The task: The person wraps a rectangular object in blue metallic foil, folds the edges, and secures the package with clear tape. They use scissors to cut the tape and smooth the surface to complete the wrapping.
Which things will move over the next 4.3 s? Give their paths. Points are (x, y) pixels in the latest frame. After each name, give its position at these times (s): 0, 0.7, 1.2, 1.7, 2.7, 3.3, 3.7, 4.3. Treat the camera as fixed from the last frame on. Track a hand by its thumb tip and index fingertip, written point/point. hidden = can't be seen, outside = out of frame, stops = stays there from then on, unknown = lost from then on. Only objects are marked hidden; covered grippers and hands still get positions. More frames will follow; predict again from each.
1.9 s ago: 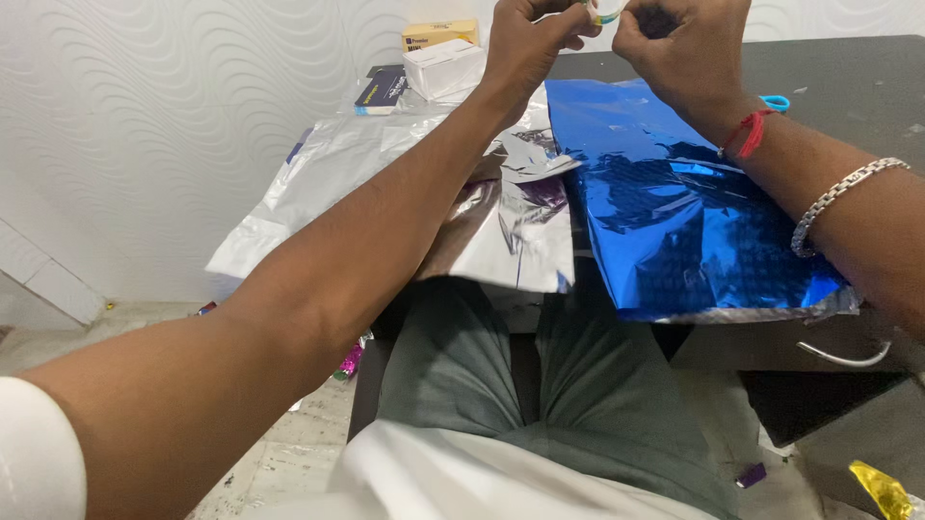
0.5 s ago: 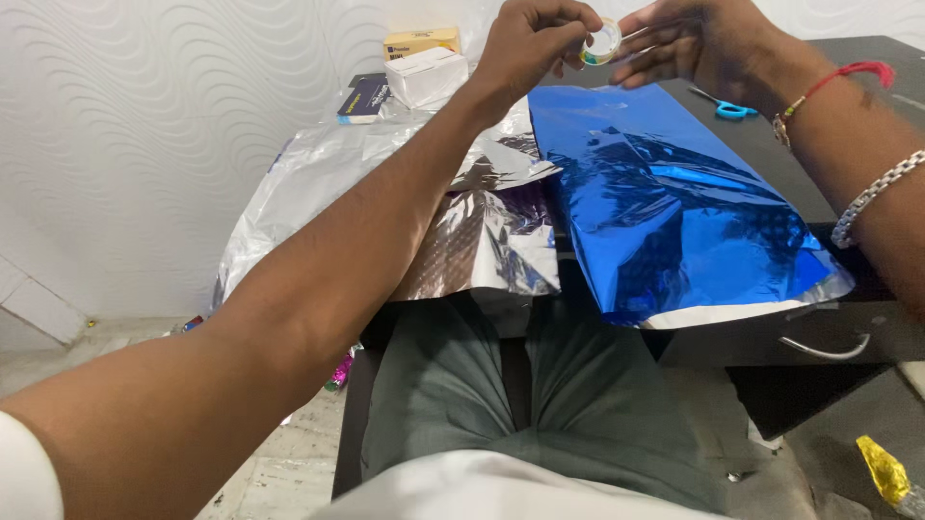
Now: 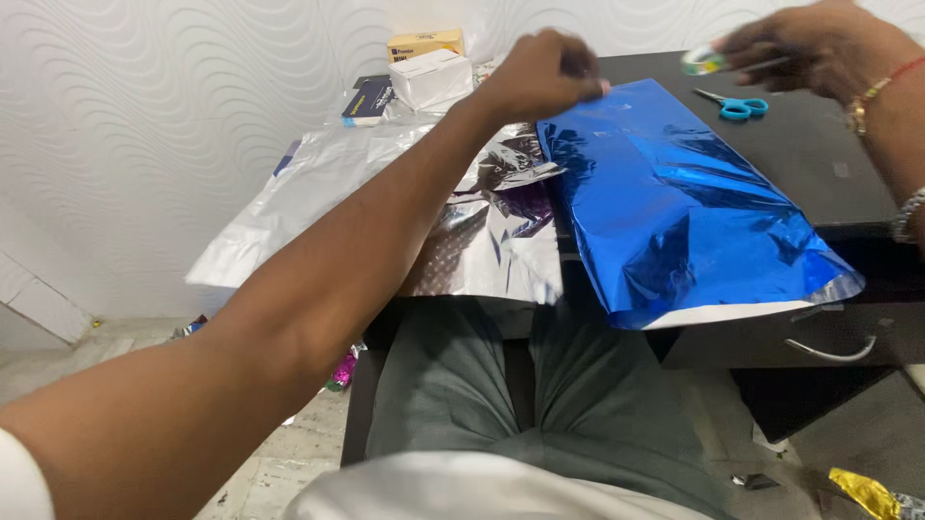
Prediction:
small tape roll: (704, 61) (759, 85) (804, 105) stops
blue foil-wrapped package: (673, 199) (678, 200) (672, 204) (666, 200) (642, 157) (641, 156) (646, 157) (649, 160)
left hand: (604, 90)/(595, 66) (605, 108)/(577, 97) (608, 101)/(561, 95) (580, 181)/(554, 173) (556, 97)/(540, 95) (550, 83)/(522, 78) (531, 83)/(519, 75) (551, 78)/(522, 77)
right hand: (725, 43)/(728, 53) (687, 67)/(698, 60) (620, 101)/(624, 68) (694, 146)/(699, 127) (672, 98)/(672, 78) (645, 71)/(647, 57) (647, 74)/(654, 74) (646, 67)/(662, 59)

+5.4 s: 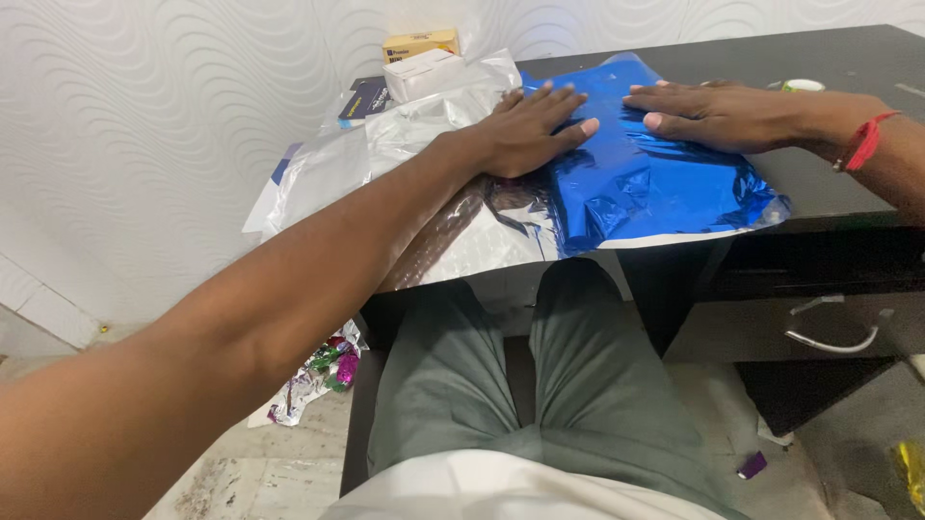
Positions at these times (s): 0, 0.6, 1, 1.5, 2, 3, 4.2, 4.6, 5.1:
blue foil-wrapped package: (646, 149) (638, 150) (639, 156) (637, 156) (621, 162) stops
small white box: (423, 75) (423, 75) (423, 75) (423, 75) (423, 75) (453, 76) (476, 33) (436, 31) (420, 77)
silver foil sheet: (426, 127) (426, 127) (426, 127) (426, 127) (454, 164) (389, 100) (402, 128) (410, 145) (389, 141)
left hand: (598, 129)/(587, 87) (617, 202)/(613, 162) (598, 219)/(580, 142) (580, 180)/(544, 135) (471, 143)/(438, 125) (374, 13)/(351, 11) (438, 97)/(433, 93) (470, 113)/(396, 77) (441, 86)/(385, 34)
right hand: (652, 129)/(636, 95) (689, 206)/(674, 151) (768, 245)/(781, 216) (744, 243)/(749, 203) (704, 168)/(722, 145) (464, 88)/(446, 59) (488, 46)/(522, 8) (459, 51)/(487, 19) (471, 93)/(457, 67)

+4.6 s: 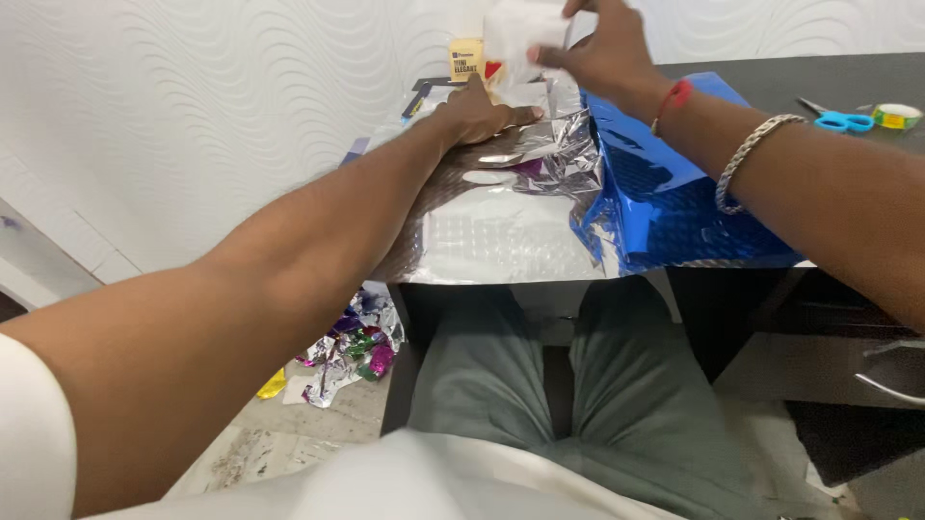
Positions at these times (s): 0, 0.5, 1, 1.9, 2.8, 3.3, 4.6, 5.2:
blue foil-wrapped package: (688, 181) (688, 181) (688, 181) (703, 173) (706, 171) (706, 155) stops
small white box: (525, 35) (497, 79) (504, 91) stops
silver foil sheet: (499, 144) (467, 141) stops
left hand: (539, 118)/(467, 77) (512, 89)/(462, 36) (491, 80)/(487, 50) (638, 260)/(643, 199) (631, 285)/(645, 228) (635, 223)/(643, 203) (650, 245)/(670, 211) (668, 229)/(697, 210)
right hand: (536, 56)/(568, 26) (543, 98)/(531, 71) (627, 86)/(635, 55) (791, 268)/(790, 209) (820, 283)/(811, 233) (853, 229)/(849, 219) (846, 262)/(832, 232) (861, 261)/(839, 210)

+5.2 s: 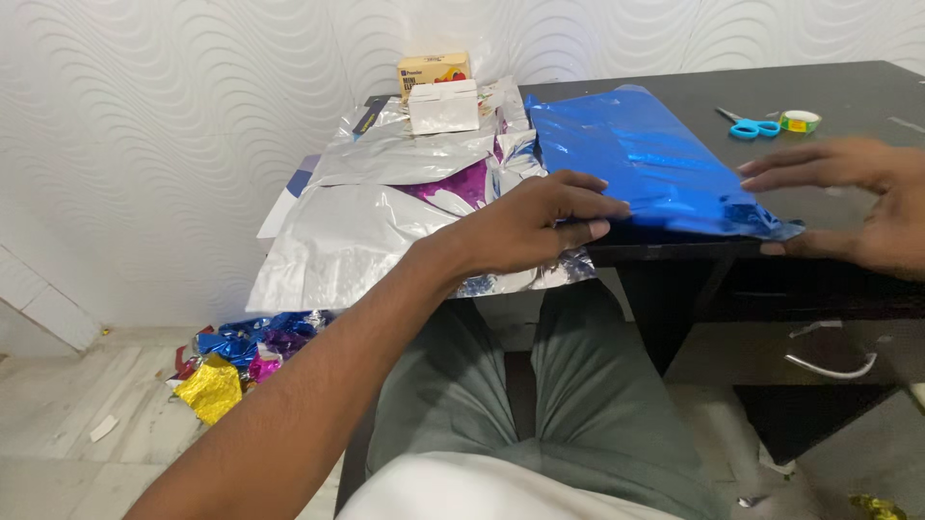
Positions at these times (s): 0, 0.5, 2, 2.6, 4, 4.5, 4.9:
left hand: (605, 232)/(629, 211) (585, 236)/(600, 201) (619, 274)/(643, 209) (615, 201)/(632, 180) (570, 179)/(544, 159) (563, 182)/(540, 188) (553, 178)/(534, 183)
right hand: (773, 247)/(751, 203) (773, 237)/(765, 199) (769, 189)/(766, 194) (739, 234)/(736, 204) (735, 150)/(733, 146) (719, 154)/(726, 154) (737, 137)/(744, 151)

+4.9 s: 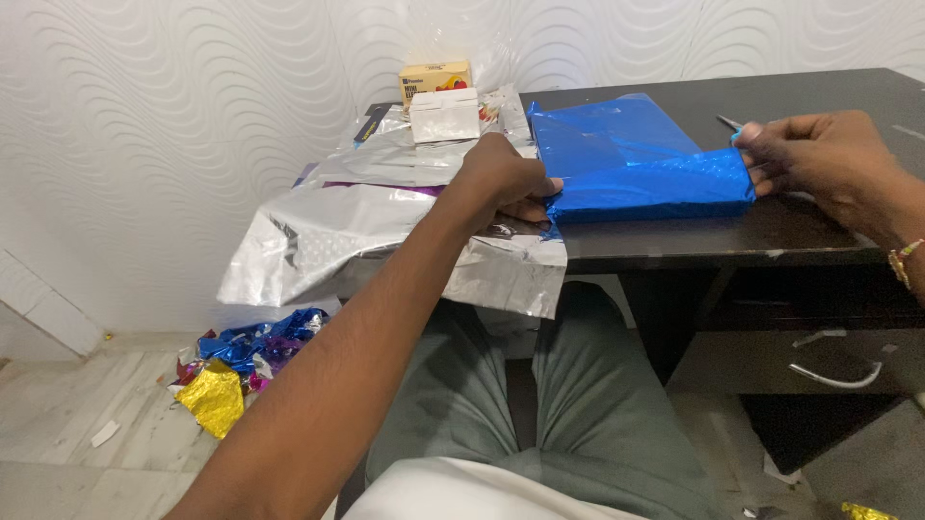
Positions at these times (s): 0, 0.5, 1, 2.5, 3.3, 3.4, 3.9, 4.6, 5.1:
left hand: (559, 183)/(540, 189) (563, 178)/(540, 189) (569, 154)/(543, 180) (564, 169)/(541, 184) (567, 167)/(546, 182) (577, 161)/(554, 177) (578, 264)/(589, 202) (584, 255)/(564, 189) (601, 246)/(576, 187)
right hand: (744, 143)/(752, 157) (737, 164)/(750, 174) (747, 156)/(765, 177) (733, 165)/(744, 166) (739, 165)/(745, 156) (749, 153)/(752, 150) (682, 200)/(689, 169) (624, 237)/(609, 212) (625, 213)/(615, 193)

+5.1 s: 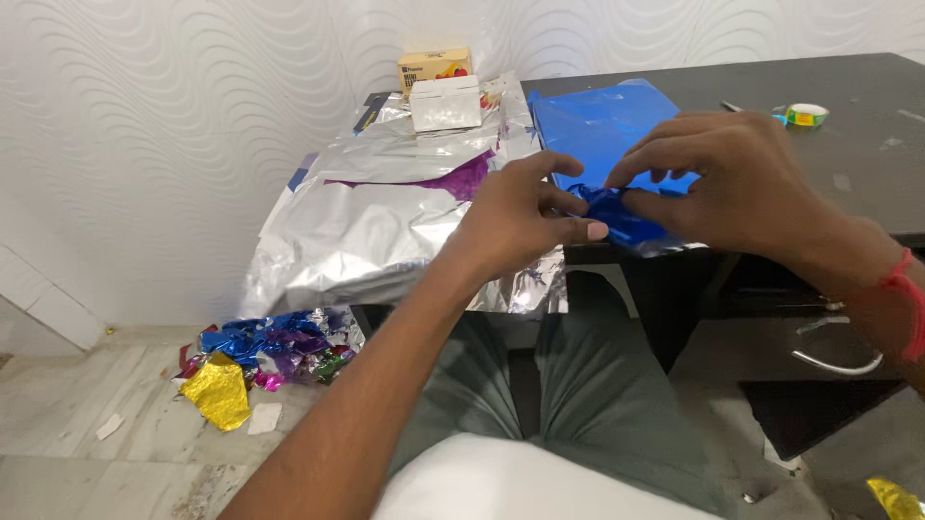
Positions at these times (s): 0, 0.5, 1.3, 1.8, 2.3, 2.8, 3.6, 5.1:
left hand: (601, 236)/(575, 177) (597, 224)/(574, 191) (594, 229)/(602, 203) (604, 245)/(591, 196) (600, 238)/(604, 217) (605, 278)/(611, 229) (612, 243)/(594, 191) (554, 208)/(563, 167)
right hand: (624, 203)/(615, 182) (632, 206)/(624, 188) (631, 230)/(636, 215) (647, 225)/(643, 206) (636, 246)/(639, 177) (645, 248)/(636, 202) (650, 230)/(644, 217) (639, 220)/(631, 179)

